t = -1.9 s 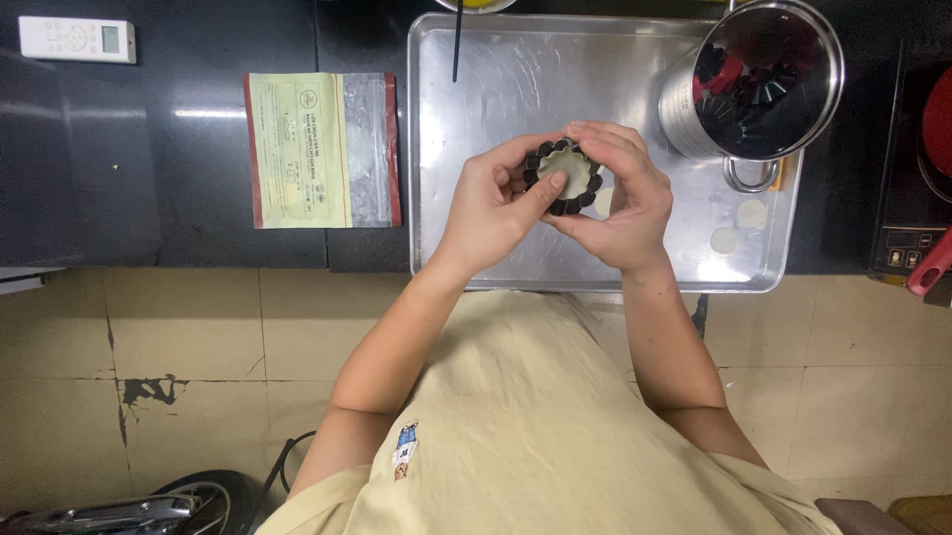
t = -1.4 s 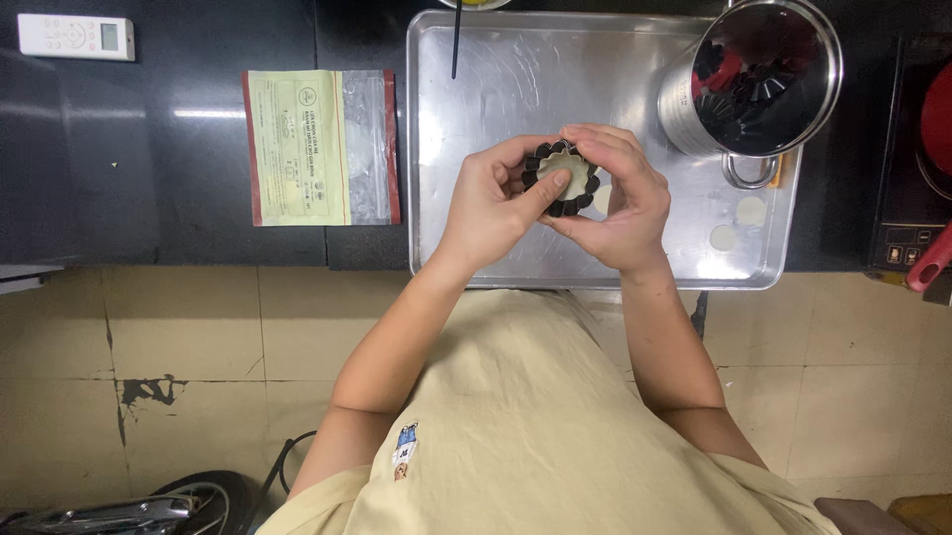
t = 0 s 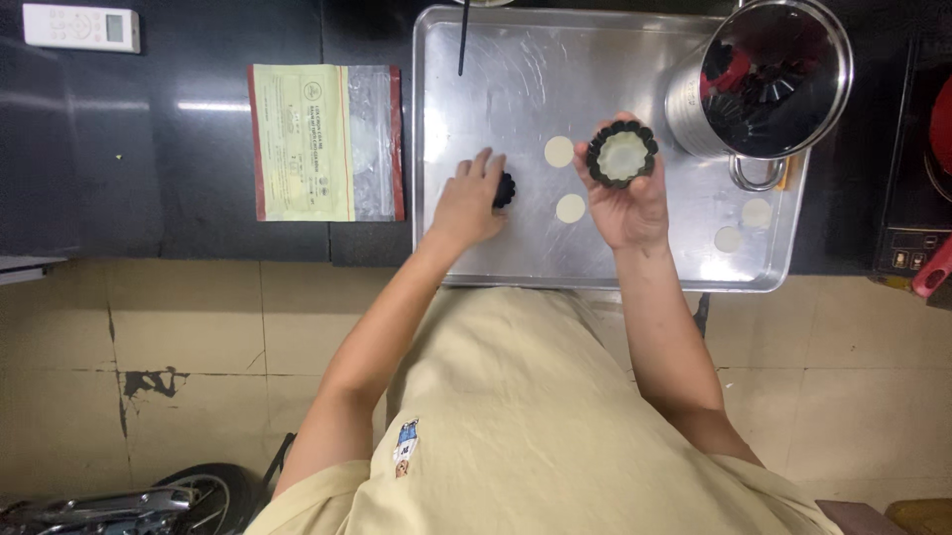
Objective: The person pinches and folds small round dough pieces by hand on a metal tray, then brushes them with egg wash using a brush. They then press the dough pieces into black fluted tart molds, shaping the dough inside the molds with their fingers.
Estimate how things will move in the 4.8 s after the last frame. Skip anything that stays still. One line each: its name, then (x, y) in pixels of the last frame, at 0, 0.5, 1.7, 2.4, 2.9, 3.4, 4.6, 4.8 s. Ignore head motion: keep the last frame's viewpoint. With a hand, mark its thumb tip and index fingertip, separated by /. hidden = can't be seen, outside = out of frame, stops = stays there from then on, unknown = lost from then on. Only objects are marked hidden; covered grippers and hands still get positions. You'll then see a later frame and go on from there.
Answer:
black fluted tart mold: (622, 153) (625, 169) (599, 218) (582, 196) (559, 177) (558, 176) (501, 232) (488, 234)
stack of black fluted tart molds: (501, 189) (538, 166) (579, 217) (564, 189) (543, 171) (541, 171) (486, 229) (476, 230)
left hand: (496, 214)/(498, 157) (546, 199)/(539, 150) (591, 265)/(587, 177) (569, 219)/(559, 155) (552, 188)/(534, 153) (558, 193)/(534, 149) (481, 251)/(492, 182) (468, 255)/(480, 189)
right hand: (639, 180)/(621, 114) (630, 206)/(625, 135) (576, 251)/(598, 198) (558, 204)/(589, 161) (548, 175)/(564, 146) (547, 169)/(568, 142) (490, 260)/(487, 202) (474, 264)/(475, 203)

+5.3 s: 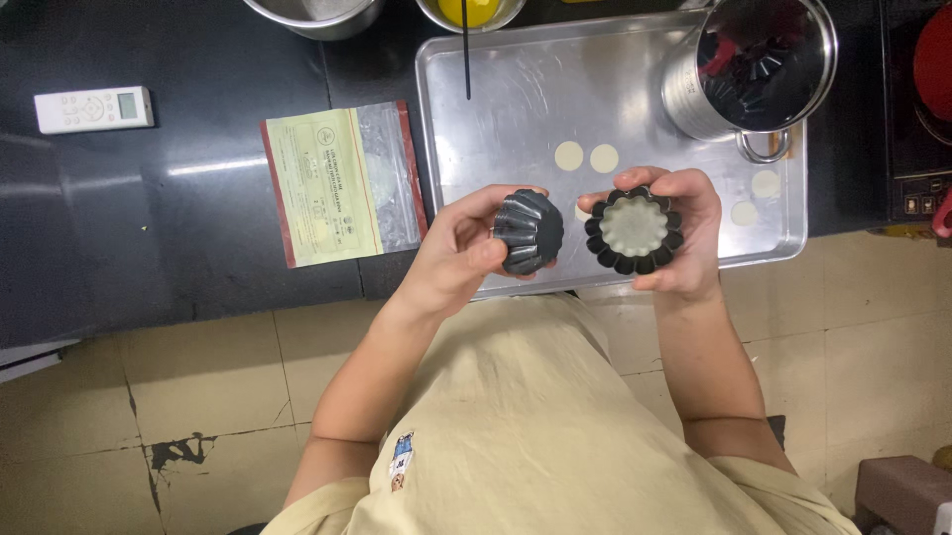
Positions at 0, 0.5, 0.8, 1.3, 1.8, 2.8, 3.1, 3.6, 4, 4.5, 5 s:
black fluted tart mold: (634, 230) (633, 240) (668, 233) (688, 219) (697, 229) (708, 231) (703, 223) (676, 213) (673, 201) (694, 192) (597, 148)
stack of black fluted tart molds: (527, 232) (578, 322) (609, 304) (656, 225) (663, 233) (663, 236) (673, 228) (646, 216) (620, 207) (595, 198) (513, 159)
left hand: (504, 250)/(537, 199) (587, 369)/(603, 284) (630, 349)/(642, 254) (696, 273)/(674, 176) (713, 278)/(692, 185) (711, 286)/(686, 188) (726, 273)/(701, 181) (686, 257)/(666, 172) (650, 233)/(633, 170) (617, 210)/(606, 149) (498, 157)/(532, 154)
right hand: (633, 286)/(654, 189) (633, 292)/(654, 206) (667, 285)/(699, 202) (677, 262)/(708, 187) (683, 271)/(712, 205) (697, 272)/(728, 201) (690, 273)/(719, 199) (666, 260)/(690, 180) (691, 247)/(685, 162) (737, 227)/(700, 151) (603, 175)/(603, 133)

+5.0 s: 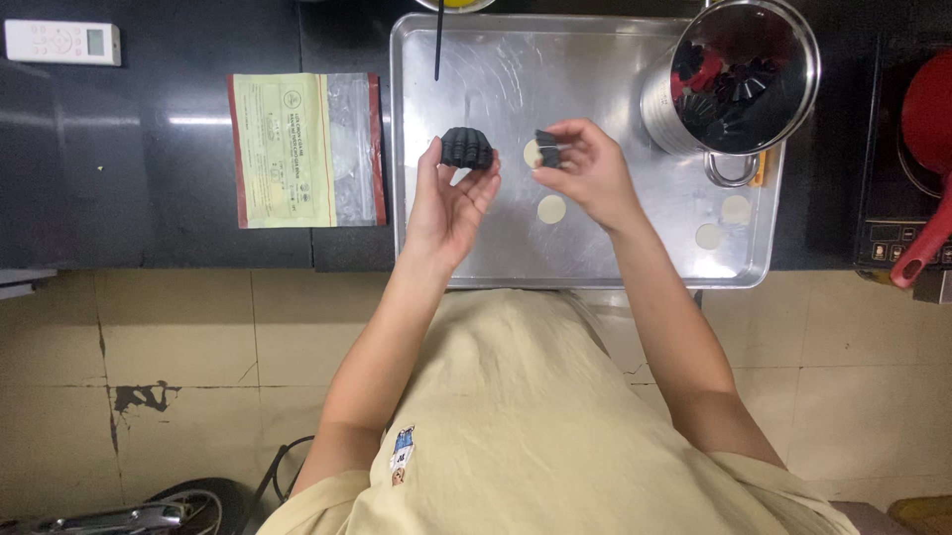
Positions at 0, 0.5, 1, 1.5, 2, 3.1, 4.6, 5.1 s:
black fluted tart mold: (547, 149) (490, 143) (490, 123) stops
stack of black fluted tart molds: (466, 149) (441, 173) (446, 174) (439, 169) (439, 168) (432, 176) stops
black-handled brush: (439, 37) (439, 37) (439, 37) (476, 10) outside (625, 178) (694, 170) (693, 161)
left hand: (432, 143)/(475, 145) (415, 152)/(451, 160) (440, 136)/(433, 148) (434, 146)/(422, 130) (445, 164)/(437, 145) (523, 147)/(515, 149) (535, 148)/(530, 144) (508, 171)/(517, 164)
right hand: (538, 176)/(547, 132) (482, 167)/(480, 121) (440, 4)/outside unknown

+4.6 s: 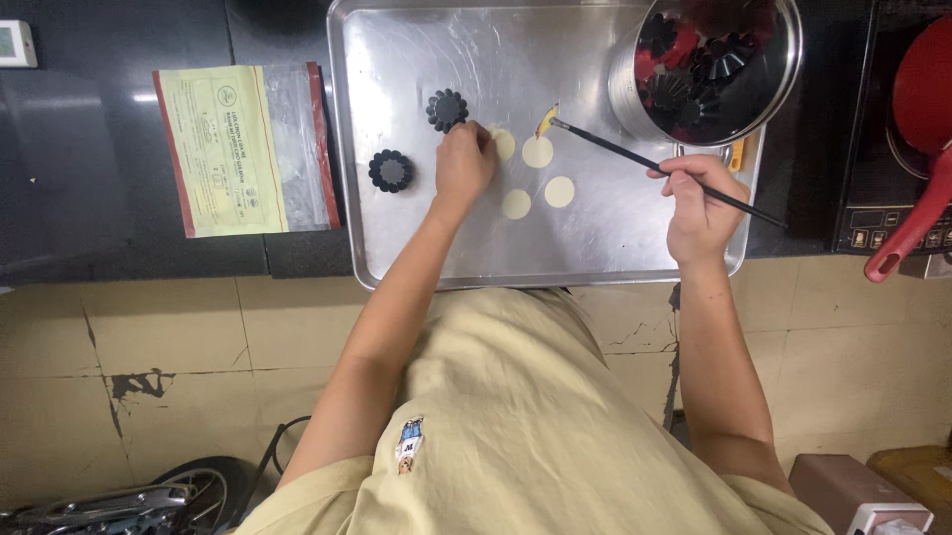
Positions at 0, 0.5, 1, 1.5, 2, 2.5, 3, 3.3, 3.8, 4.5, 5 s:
black-handled brush: (657, 166) (655, 157) outside (544, 21) (591, 179) (598, 181) (565, 59) (462, 8) (463, 26) stops
small round dough disc: (501, 144) (486, 162) stops
left hand: (492, 139)/(487, 135) (461, 170)/(469, 162) (466, 150)/(454, 149) (466, 153)/(452, 152) (470, 157)/(456, 156) (469, 158)/(458, 157) (473, 156)/(471, 156) (472, 152)/(468, 150) (472, 153)/(470, 152) (478, 149)/(474, 145) (481, 152)/(478, 151)
right hand: (680, 172)/(667, 167) (682, 155)/(668, 151) outside (548, 21)/(541, 19) (599, 179)/(590, 176) (600, 182)/(591, 179) (558, 60)/(549, 39) outside (488, 123)/(482, 110) (496, 147)/(495, 138) (496, 149)/(494, 139)

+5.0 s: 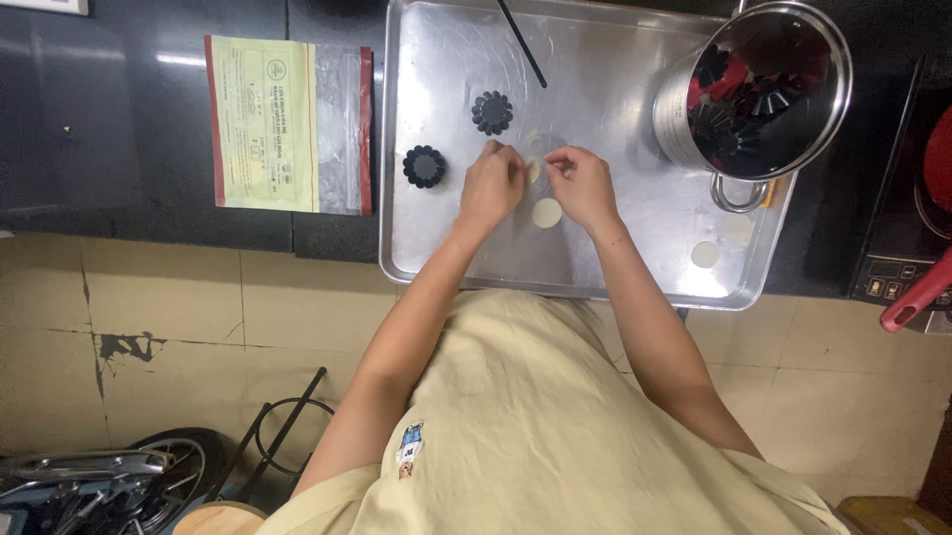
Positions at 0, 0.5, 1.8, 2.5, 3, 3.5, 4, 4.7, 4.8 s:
black fluted tart mold: (491, 113) (491, 113) (491, 113) (491, 113) (493, 105) (489, 107) (480, 137) (441, 160) (422, 164)
small round dough disc: (531, 169) (496, 116) (492, 100) (491, 101) (491, 102) (489, 106) (479, 137) (438, 163) (417, 166)
left hand: (526, 161)/(524, 159) (494, 100)/(487, 94) (483, 81)/(476, 84) (490, 79)/(476, 80) (483, 80)/(473, 80) (497, 91)/(469, 79) (485, 138)/(478, 106) (439, 167)/(429, 135) (410, 169)/(405, 142)
right hand: (542, 160)/(540, 149) (493, 95)/(495, 100) (487, 70)/(493, 76) (485, 67)/(493, 65) (474, 127)/(485, 44) (475, 127)/(484, 49) (481, 166)/(487, 95) (444, 193)/(430, 132) (438, 200)/(427, 119)

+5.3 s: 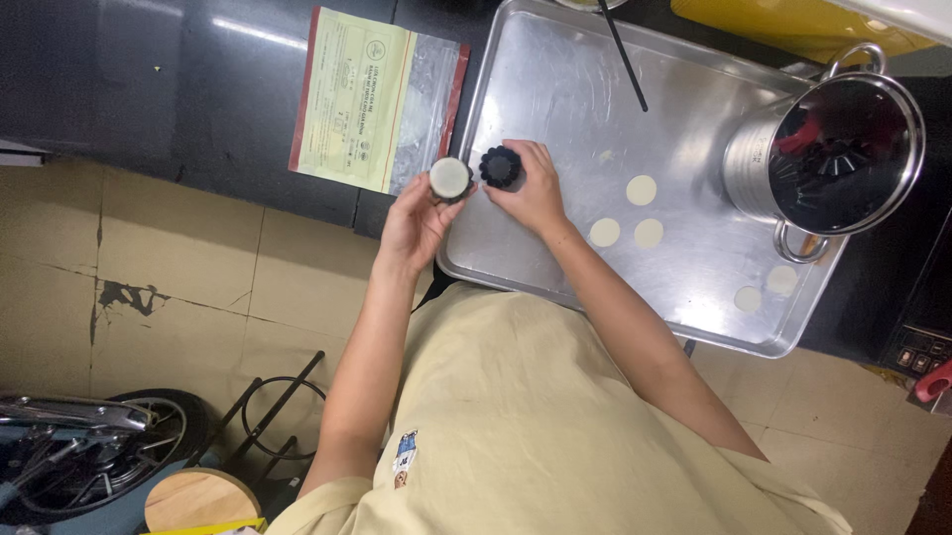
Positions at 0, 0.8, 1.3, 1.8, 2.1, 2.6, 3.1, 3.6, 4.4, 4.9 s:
black fluted tart mold: (451, 180) (510, 178) (534, 179) (536, 187) (537, 190) (543, 173) (580, 196) (586, 203) (577, 219) (605, 300)
stack of black fluted tart molds: (501, 166) (563, 180) (624, 182) (630, 183) (630, 186) (603, 199) (606, 210) (606, 210) (595, 219) (607, 316)
small round dough disc: (449, 178) (511, 183) (531, 185) (536, 195) (538, 198) (549, 184) (594, 206) hidden hidden hidden
left hand: (425, 167)/(451, 162) (478, 167)/(520, 160) (497, 163)/(540, 162) (538, 194)/(543, 179) (542, 195)/(545, 184) (519, 180)/(547, 176) (573, 232)/(580, 197) (579, 235)/(585, 203) (589, 258)/(582, 220) (584, 334)/(589, 293)
right hand: (480, 181)/(499, 129) (549, 197)/(574, 148) (641, 208)/(623, 143) (641, 212)/(631, 149) (642, 214)/(632, 150) (594, 227)/(612, 159) (571, 233)/(607, 171) (573, 233)/(610, 173) (569, 253)/(606, 197) (605, 328)/(633, 301)

